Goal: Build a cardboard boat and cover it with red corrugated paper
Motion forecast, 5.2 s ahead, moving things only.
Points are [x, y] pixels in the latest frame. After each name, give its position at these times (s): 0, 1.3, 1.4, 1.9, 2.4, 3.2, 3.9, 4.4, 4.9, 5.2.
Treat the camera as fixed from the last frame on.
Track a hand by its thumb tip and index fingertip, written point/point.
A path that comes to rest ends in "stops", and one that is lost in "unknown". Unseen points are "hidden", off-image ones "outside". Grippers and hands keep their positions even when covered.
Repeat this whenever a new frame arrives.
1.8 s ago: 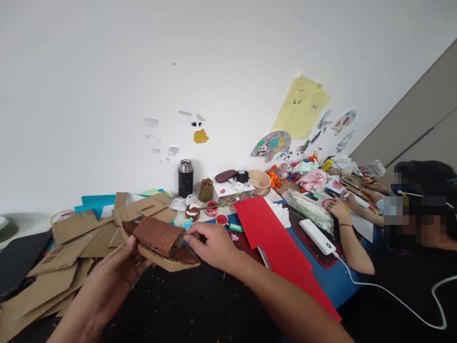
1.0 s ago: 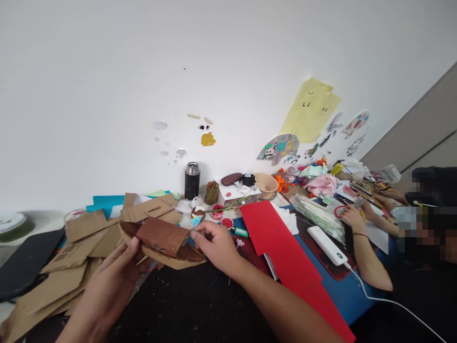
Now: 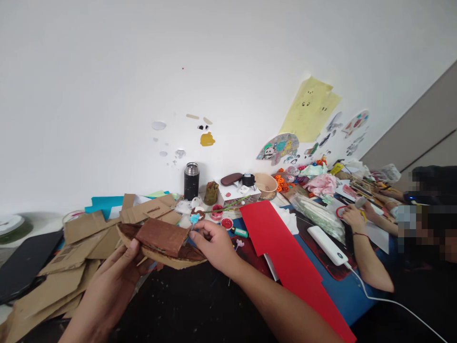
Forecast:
brown cardboard boat: [162, 244] [160, 244] [161, 244] [162, 244] [163, 243] [159, 241] [108, 230] [153, 239] [186, 265] [171, 258]
small light-blue flower on a wire stem: [195, 219] [194, 229] [195, 229] [194, 228] [195, 227] [196, 224] [211, 242] [214, 236] stops
left hand: [146, 237]/[151, 228] [146, 236]/[151, 230] [146, 236]/[151, 230] [147, 237]/[151, 228] [148, 236]/[151, 229] [144, 236]/[147, 229] [83, 228]/[91, 221] [134, 235]/[140, 227] [164, 256]/[170, 249] [152, 252]/[154, 247]
right hand: [189, 234]/[189, 236] [188, 241]/[190, 243] [188, 241]/[190, 243] [189, 242]/[191, 244] [189, 241]/[191, 244] [190, 237]/[193, 241] [206, 254]/[209, 258] [207, 246]/[211, 251] [217, 231]/[218, 236] [212, 240]/[209, 247]

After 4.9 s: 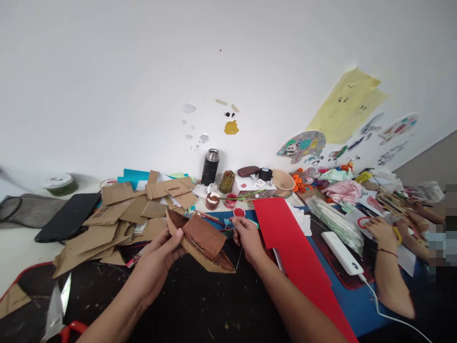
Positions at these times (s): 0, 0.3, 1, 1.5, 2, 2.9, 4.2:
brown cardboard boat: [202, 240] [189, 231] [184, 232] [171, 248] [170, 256] [176, 256] [180, 258]
left hand: [184, 227]/[188, 224] [173, 223]/[174, 220] [170, 224]/[170, 218] [154, 224]/[149, 219] [148, 241]/[149, 235] [160, 248]/[159, 239] [182, 253]/[178, 250]
right hand: [231, 216]/[230, 222] [226, 223]/[221, 230] [207, 246]/[205, 243] [199, 256]/[198, 251] [201, 262]/[199, 253] stops

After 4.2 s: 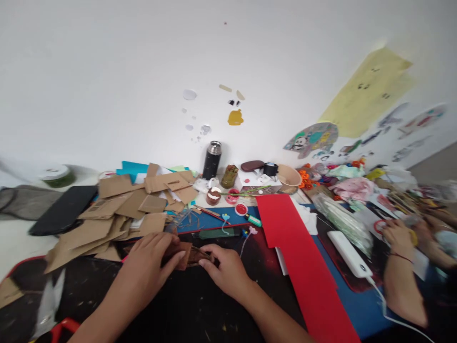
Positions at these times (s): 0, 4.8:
red corrugated paper with white sheet: [300, 257] [250, 206]
left hand: [180, 251]/[176, 247] [127, 198]/[165, 205]
right hand: [199, 262]/[197, 252] [256, 214]/[256, 203]

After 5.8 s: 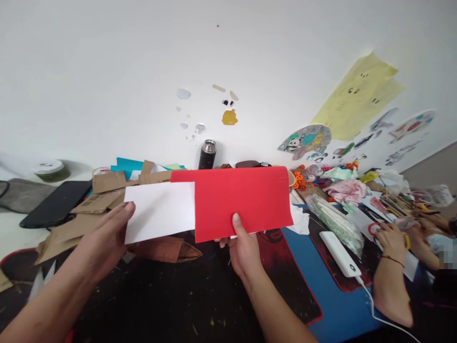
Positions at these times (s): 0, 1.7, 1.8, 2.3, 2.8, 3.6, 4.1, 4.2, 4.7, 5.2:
brown cardboard boat: [161, 250] [168, 258] [167, 264] [170, 267] [176, 302] [176, 302] [176, 301] [177, 301] [173, 286] [167, 253]
red corrugated paper with white sheet: [237, 202] [220, 202] [219, 203] [216, 203] [215, 203] [187, 177] [157, 197] [153, 199] [156, 201] [161, 203]
left hand: [144, 202]/[146, 203] [148, 234]/[133, 254] [151, 236]/[141, 253] [159, 254]/[163, 241] [159, 228]/[161, 220] [136, 185]/[128, 187] [107, 189]/[102, 182] [108, 188]/[99, 185] [108, 190]/[98, 188] [120, 194]/[109, 193]
right hand: [235, 210]/[231, 212] [220, 209]/[216, 211] [218, 209]/[215, 212] [213, 211]/[209, 215] [206, 216]/[201, 224] [193, 255]/[190, 245] [191, 297]/[190, 261] [189, 312]/[188, 264] [185, 291]/[186, 259] [177, 270]/[174, 250]

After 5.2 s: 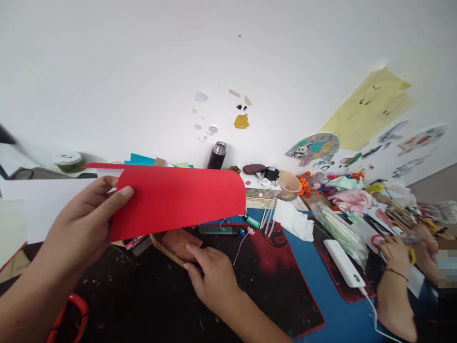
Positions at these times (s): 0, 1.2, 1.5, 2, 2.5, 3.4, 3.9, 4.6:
brown cardboard boat: [179, 248] [175, 252] [181, 256] [179, 266] [152, 268] [154, 261] [152, 266] [147, 272]
red corrugated paper with white sheet: [179, 199] [214, 200] [216, 202] [213, 207] [211, 206] [206, 209] [201, 212] [198, 214]
right hand: [185, 266]/[183, 246] [238, 197]/[217, 202] [228, 205]/[207, 216] [223, 210]/[205, 227] [222, 216]/[210, 234] [215, 217]/[207, 238] [211, 218]/[205, 240] [210, 219]/[204, 239]

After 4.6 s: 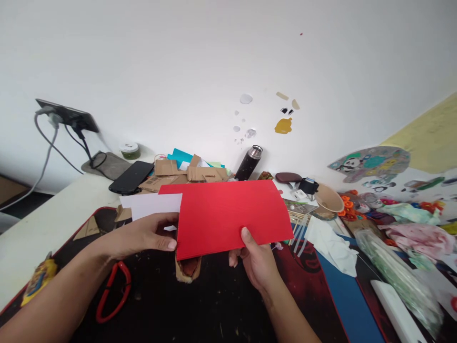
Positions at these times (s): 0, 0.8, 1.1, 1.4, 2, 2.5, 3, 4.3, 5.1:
brown cardboard boat: [189, 267] [190, 267] [190, 266] [191, 266] [191, 265] [190, 265] [190, 265] hidden [179, 290]
right hand: [243, 225]/[233, 243] [244, 225]/[234, 242] [242, 226]/[233, 246] [232, 232]/[225, 245] [207, 251]/[206, 257] [205, 251]/[205, 258] [204, 250]/[204, 263] [210, 249]/[218, 272] [207, 250]/[215, 271]

